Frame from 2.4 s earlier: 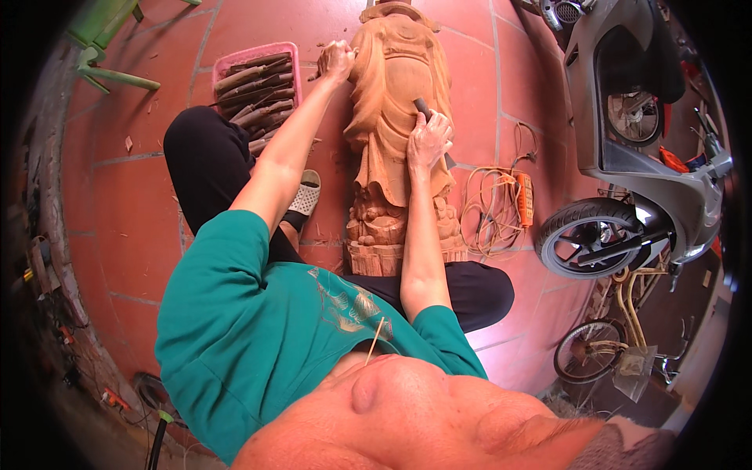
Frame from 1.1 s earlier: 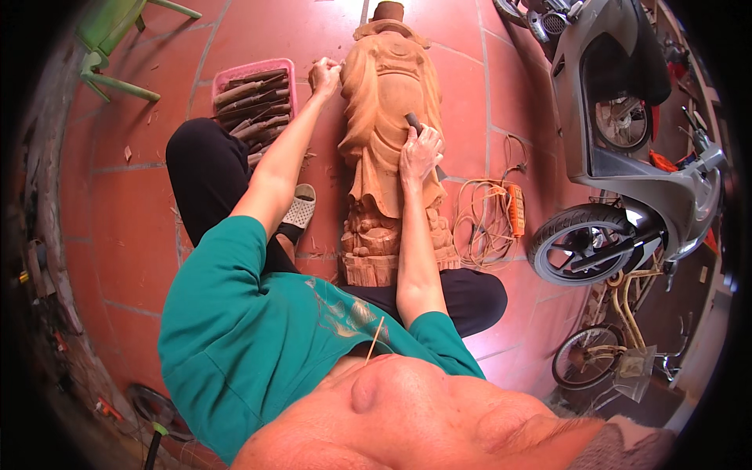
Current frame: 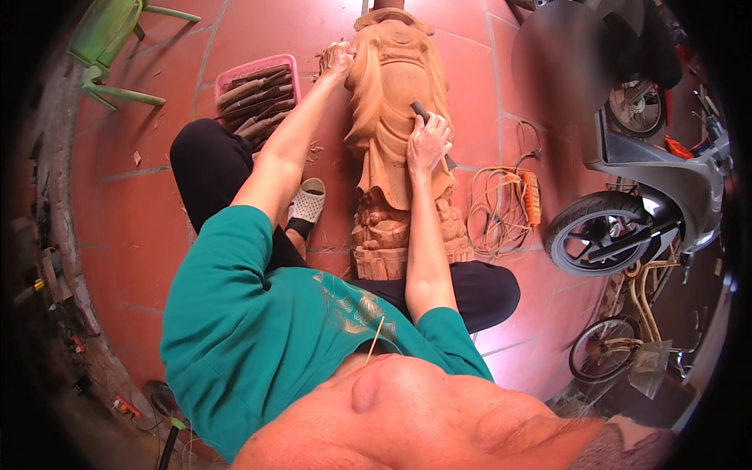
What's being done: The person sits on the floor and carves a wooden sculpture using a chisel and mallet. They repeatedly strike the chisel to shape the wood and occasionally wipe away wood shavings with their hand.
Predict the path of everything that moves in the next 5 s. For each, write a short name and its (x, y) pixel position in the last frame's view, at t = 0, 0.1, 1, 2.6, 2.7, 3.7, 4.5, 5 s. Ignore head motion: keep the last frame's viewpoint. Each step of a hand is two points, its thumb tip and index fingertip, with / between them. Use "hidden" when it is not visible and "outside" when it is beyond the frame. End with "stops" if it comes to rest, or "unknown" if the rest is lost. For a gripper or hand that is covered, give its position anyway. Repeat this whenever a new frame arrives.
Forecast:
small wooden-handled carving chisel: (335, 55) (334, 66) (331, 89) (315, 98) (315, 94) (335, 91) (326, 99) (338, 71)
left hand: (349, 52)/(345, 52) (352, 62)/(349, 62) (334, 84)/(332, 85) (330, 87)/(331, 87) (328, 86)/(330, 86) (352, 83)/(347, 80) (336, 92)/(333, 92) (359, 59)/(355, 57)

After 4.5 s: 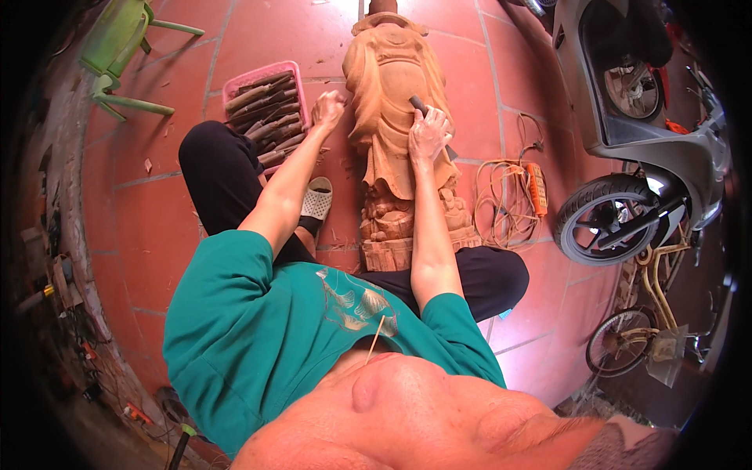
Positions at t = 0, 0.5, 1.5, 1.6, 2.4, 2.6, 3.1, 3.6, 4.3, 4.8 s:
small wooden-handled carving chisel: (331, 103) (341, 76) (345, 62) (340, 77) (338, 88) (335, 83) (342, 54) (341, 86) (345, 90) (345, 59)
left hand: (341, 97)/(338, 97) (360, 64)/(357, 63) (364, 58)/(359, 57) (361, 69)/(355, 68) (357, 76)/(351, 75) (355, 74)/(351, 73) (363, 47)/(355, 46) (361, 72)/(356, 73) (367, 82)/(362, 82) (373, 52)/(366, 50)

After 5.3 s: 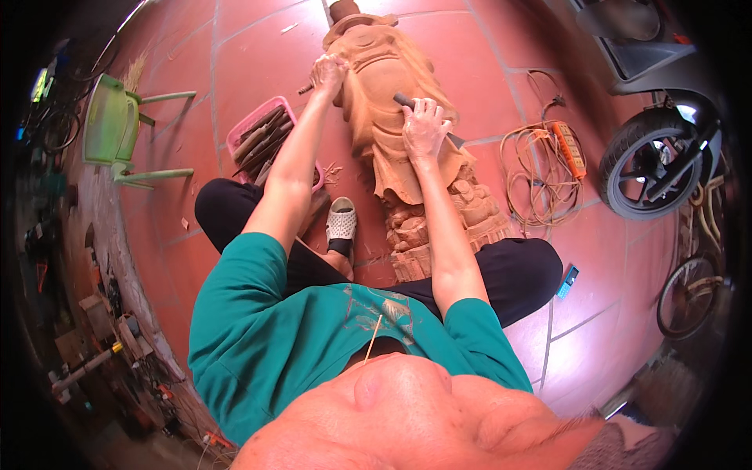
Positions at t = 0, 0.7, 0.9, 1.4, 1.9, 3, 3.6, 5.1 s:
small wooden-handled carving chisel: (323, 79) (321, 79) (324, 74) (329, 84) (337, 94) (325, 75) (329, 75) (315, 66)
left hand: (348, 65)/(341, 63) (347, 66)/(340, 66) (349, 61)/(343, 60) (351, 74)/(347, 75) (350, 79)/(347, 78) (346, 72)/(346, 71) (351, 77)/(352, 77) (337, 58)/(335, 57)

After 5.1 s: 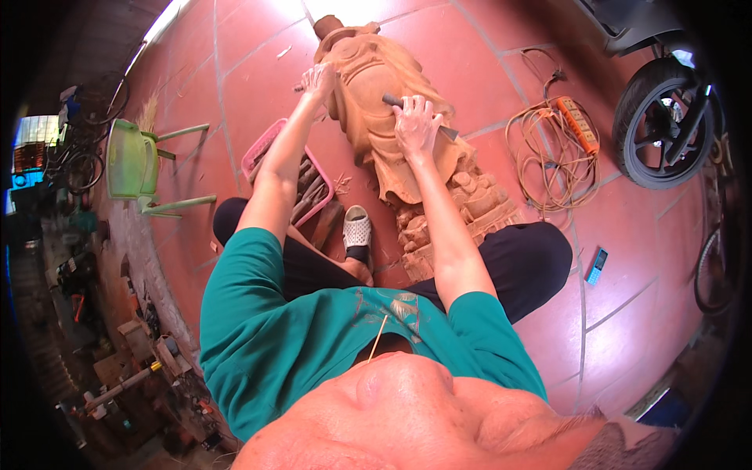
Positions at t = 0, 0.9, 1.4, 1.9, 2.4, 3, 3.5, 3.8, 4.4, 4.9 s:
small wooden-handled carving chisel: (315, 82) (319, 81) (331, 98) (330, 91) (340, 112) (334, 115) (337, 138) (338, 130) (327, 104) (338, 132)
left hand: (334, 72)/(333, 71) (337, 69)/(335, 73) (350, 89)/(350, 87) (350, 82)/(349, 82) (353, 105)/(351, 102) (348, 102)/(345, 102) (347, 127)/(345, 124) (347, 119)/(344, 116) (342, 88)/(340, 87) (348, 121)/(347, 119)

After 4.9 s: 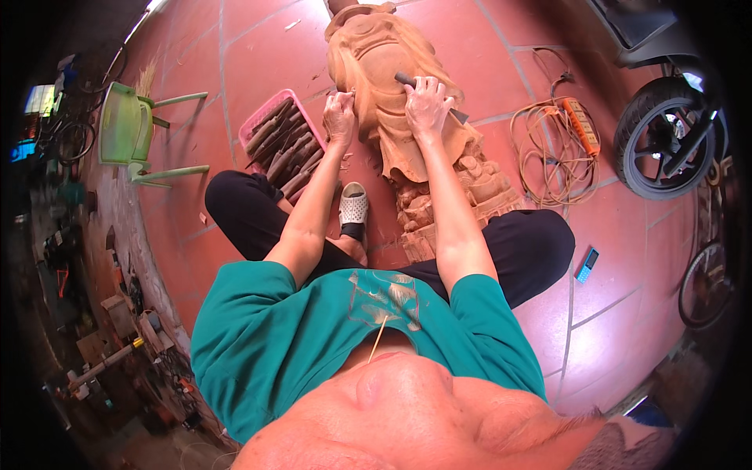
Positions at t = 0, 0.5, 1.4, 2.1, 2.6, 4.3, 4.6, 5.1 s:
small wooden-handled carving chisel: (340, 107) (338, 106) (336, 87) (327, 78) (327, 91) (332, 105) (337, 110) (334, 88)
left hand: (351, 96)/(350, 94) (352, 91)/(350, 90) (352, 72)/(349, 71) (344, 61)/(342, 60) (341, 81)/(339, 79) (342, 99)/(340, 97) (348, 104)/(348, 101) (343, 72)/(342, 73)

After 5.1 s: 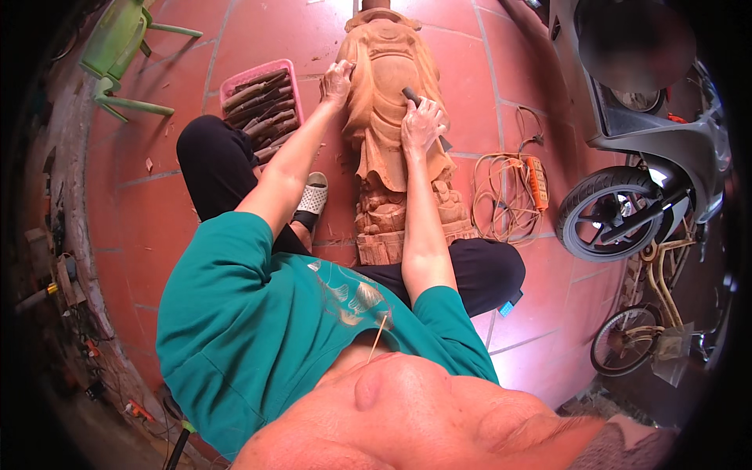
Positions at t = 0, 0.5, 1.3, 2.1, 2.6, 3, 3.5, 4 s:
small wooden-handled carving chisel: (336, 78) (338, 81) (338, 77) (339, 99) (343, 88) (338, 108) (340, 101) (334, 121)
left hand: (352, 66)/(350, 66) (353, 75)/(354, 73) (355, 72)/(354, 70) (349, 93)/(346, 91) (365, 73)/(361, 74) (354, 94)/(352, 95) (354, 90)/(351, 88) (347, 109)/(348, 108)

